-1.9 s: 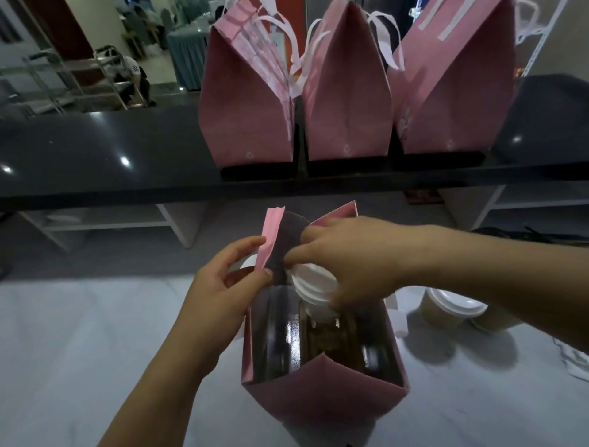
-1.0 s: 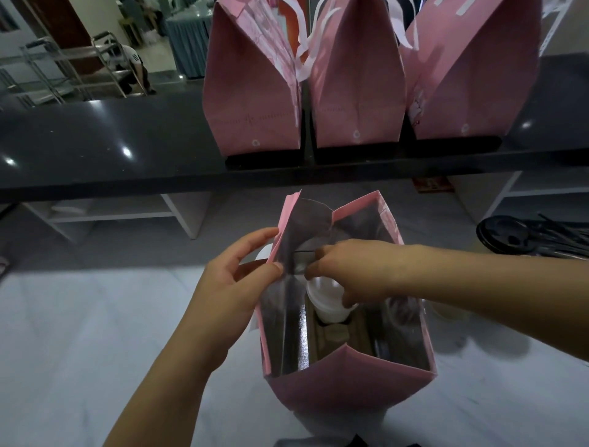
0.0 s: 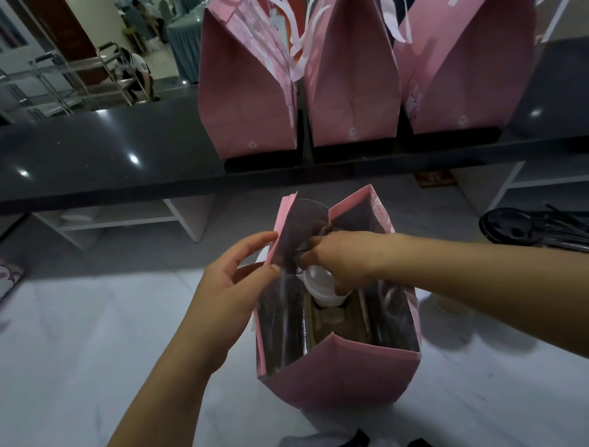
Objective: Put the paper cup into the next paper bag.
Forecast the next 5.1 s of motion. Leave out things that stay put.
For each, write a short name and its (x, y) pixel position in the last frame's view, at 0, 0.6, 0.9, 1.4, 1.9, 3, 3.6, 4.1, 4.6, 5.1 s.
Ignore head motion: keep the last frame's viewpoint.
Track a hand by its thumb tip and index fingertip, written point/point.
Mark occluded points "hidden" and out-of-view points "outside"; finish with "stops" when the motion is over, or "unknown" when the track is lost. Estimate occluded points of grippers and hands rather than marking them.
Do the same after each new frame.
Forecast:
white-lidded paper cup: (449, 304) (449, 304) (449, 304) (462, 285) (454, 228) (322, 316) (330, 345) (332, 356) (329, 348) (328, 329)
pink cat-print bag with white handles: (336, 313) (319, 314) (321, 313) (317, 312) (321, 312) (334, 309) (348, 311) (352, 309) (350, 308) (339, 308)
left hand: (276, 259)/(281, 231) (281, 264)/(287, 235) (289, 269)/(289, 232) (300, 280)/(298, 235) (296, 277)/(294, 234) (299, 361)/(276, 258) (317, 414)/(289, 261) (317, 408)/(287, 258) (320, 397)/(290, 254) (357, 380)/(308, 231)
right hand: (336, 288)/(298, 266) (322, 273)/(299, 252) (393, 210)/(381, 178) (450, 308)/(432, 249) (451, 261)/(428, 194) (338, 337)/(276, 295) (347, 357)/(291, 329) (347, 360)/(297, 345) (338, 362)/(287, 331) (385, 272)/(378, 205)

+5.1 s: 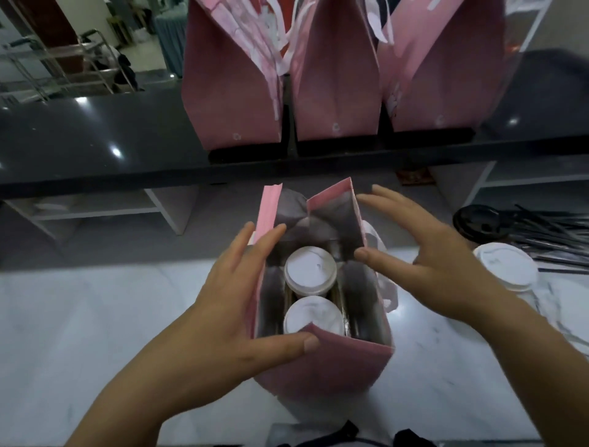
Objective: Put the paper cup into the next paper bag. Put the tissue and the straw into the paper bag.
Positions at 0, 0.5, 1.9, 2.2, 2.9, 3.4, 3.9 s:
pink cat-print bag with white handles: (320, 300) (284, 286) stops
white tissues: (566, 309) (566, 309) (566, 309) (566, 309) (569, 334) (585, 348) (579, 346)
left hand: (327, 354)/(285, 214) (499, 422)/(489, 274) outside/(565, 356) outside/(571, 345) outside/(574, 348) outside/(587, 359) (578, 374)/(577, 370)
right hand: (359, 257)/(354, 194) (472, 334)/(495, 276) outside (578, 334)/(574, 303) outside/(576, 353) outside outside

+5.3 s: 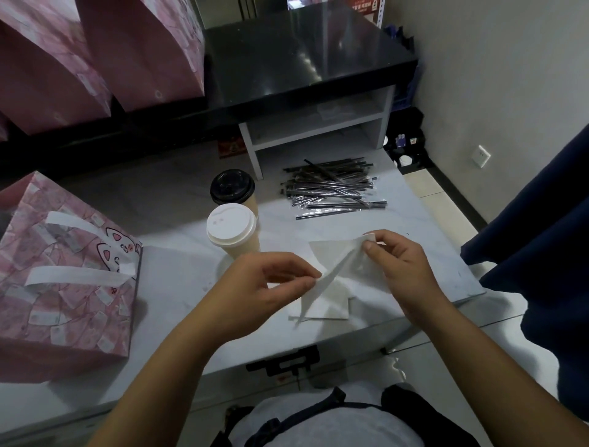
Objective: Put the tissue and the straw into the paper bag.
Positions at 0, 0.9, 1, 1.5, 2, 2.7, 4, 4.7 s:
white tissues: (339, 267) (325, 288) (324, 288) (317, 284) (282, 303) (291, 306) (271, 312) (258, 309)
pair of wrapped black straws: (341, 210) (341, 210) (341, 210) (341, 210) (329, 212) (331, 221) (267, 281) (258, 305)
loose wrapped black straws: hidden hidden hidden hidden (326, 204) (325, 210) (340, 234) (340, 234)
left hand: (312, 281)/(318, 276) (294, 285)/(286, 269) (300, 282)/(286, 264) (294, 288)/(296, 277) (258, 311)/(262, 300) (266, 312)/(271, 299) (258, 297)/(271, 289) (244, 295)/(251, 289)
right hand: (367, 243)/(357, 246) (349, 256)/(328, 258) (342, 267)/(328, 259) (335, 264)/(328, 256) (345, 207)/(336, 199) (346, 214)/(343, 213) (277, 299)/(270, 293) (292, 310)/(280, 315)

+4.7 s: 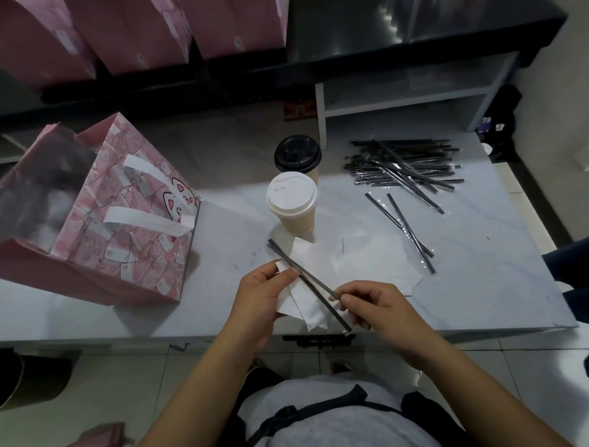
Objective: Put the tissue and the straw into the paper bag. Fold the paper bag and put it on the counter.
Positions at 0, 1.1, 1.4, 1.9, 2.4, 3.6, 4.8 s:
white-lidded paper cup: hidden hidden hidden hidden (97, 242) (97, 242) (45, 212)
pink cat-print bag with white handles: (103, 215) (103, 215) (103, 215) (103, 215) (103, 215) outside (62, 197)
white tissues: (308, 288) (345, 285) (323, 278) (309, 270) (211, 242) (30, 195) hidden
pair of wrapped black straws: (308, 283) (325, 291) (309, 277) (299, 276) (177, 260) outside hidden
left hand: (297, 270)/(305, 266) (318, 263)/(326, 250) (301, 257)/(301, 247) (297, 261)/(296, 255) (180, 240)/(198, 234) outside outside
right hand: (344, 297)/(331, 299) (361, 249)/(344, 251) (335, 287)/(327, 279) (313, 283)/(321, 302) (221, 274)/(208, 276) (38, 174)/(16, 186) (123, 148)/(119, 161)

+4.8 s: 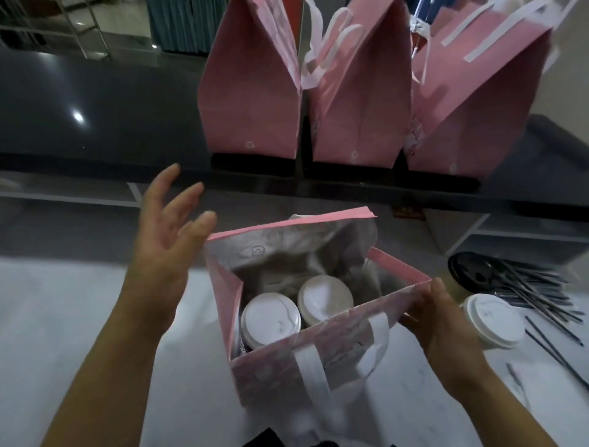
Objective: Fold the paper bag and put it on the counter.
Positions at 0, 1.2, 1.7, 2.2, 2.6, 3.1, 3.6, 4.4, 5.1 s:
white-lidded paper cup: (271, 321) (272, 306) hidden hidden hidden hidden hidden hidden hidden
pink cat-print bag with white handles: (311, 309) (311, 315) (308, 323) (316, 339) (314, 340) (311, 351) (312, 354) (314, 356) (316, 366)
left hand: (218, 215)/(192, 171) (235, 359)/(242, 273) (241, 314)/(244, 284) (247, 286)/(247, 269) (251, 293)/(243, 264) (246, 288)/(265, 274) (253, 309)/(260, 298) (239, 288)/(263, 297) (240, 312)/(250, 296)
right hand: (433, 276)/(392, 278) (393, 329)/(365, 283) (377, 306)/(367, 291) (394, 284)/(387, 275) (394, 287)/(403, 272) (403, 294)/(384, 280) (401, 298)/(387, 304) (381, 319)/(363, 288) (397, 320)/(382, 303)

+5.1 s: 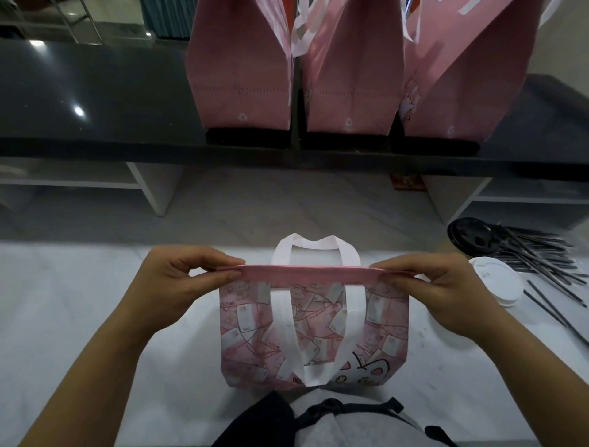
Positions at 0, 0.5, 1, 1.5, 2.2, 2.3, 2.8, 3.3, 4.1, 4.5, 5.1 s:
pink cat-print bag with white handles: (314, 324) (317, 334) (314, 336) (318, 333) (340, 317) (336, 311) (333, 314) (336, 302) (343, 305) (338, 304) (188, 340)
left hand: (237, 273)/(245, 256) (301, 307)/(306, 291) (252, 307)/(263, 298) (235, 288)/(249, 278) (279, 336)/(277, 307) (278, 338)/(248, 301) (294, 398)/(292, 392) (291, 426)/(313, 419) (306, 358)/(314, 339) (300, 342)/(315, 323) (119, 386)/(141, 350)
right hand: (390, 277)/(374, 259) (341, 298)/(334, 295) (371, 297)/(359, 294) (416, 290)/(380, 279) (399, 271)/(410, 252) (408, 273)/(413, 258) (413, 294)/(409, 300) (411, 257)/(404, 247) (405, 298)/(391, 286) (392, 291)/(365, 289) (242, 318)/(216, 331)

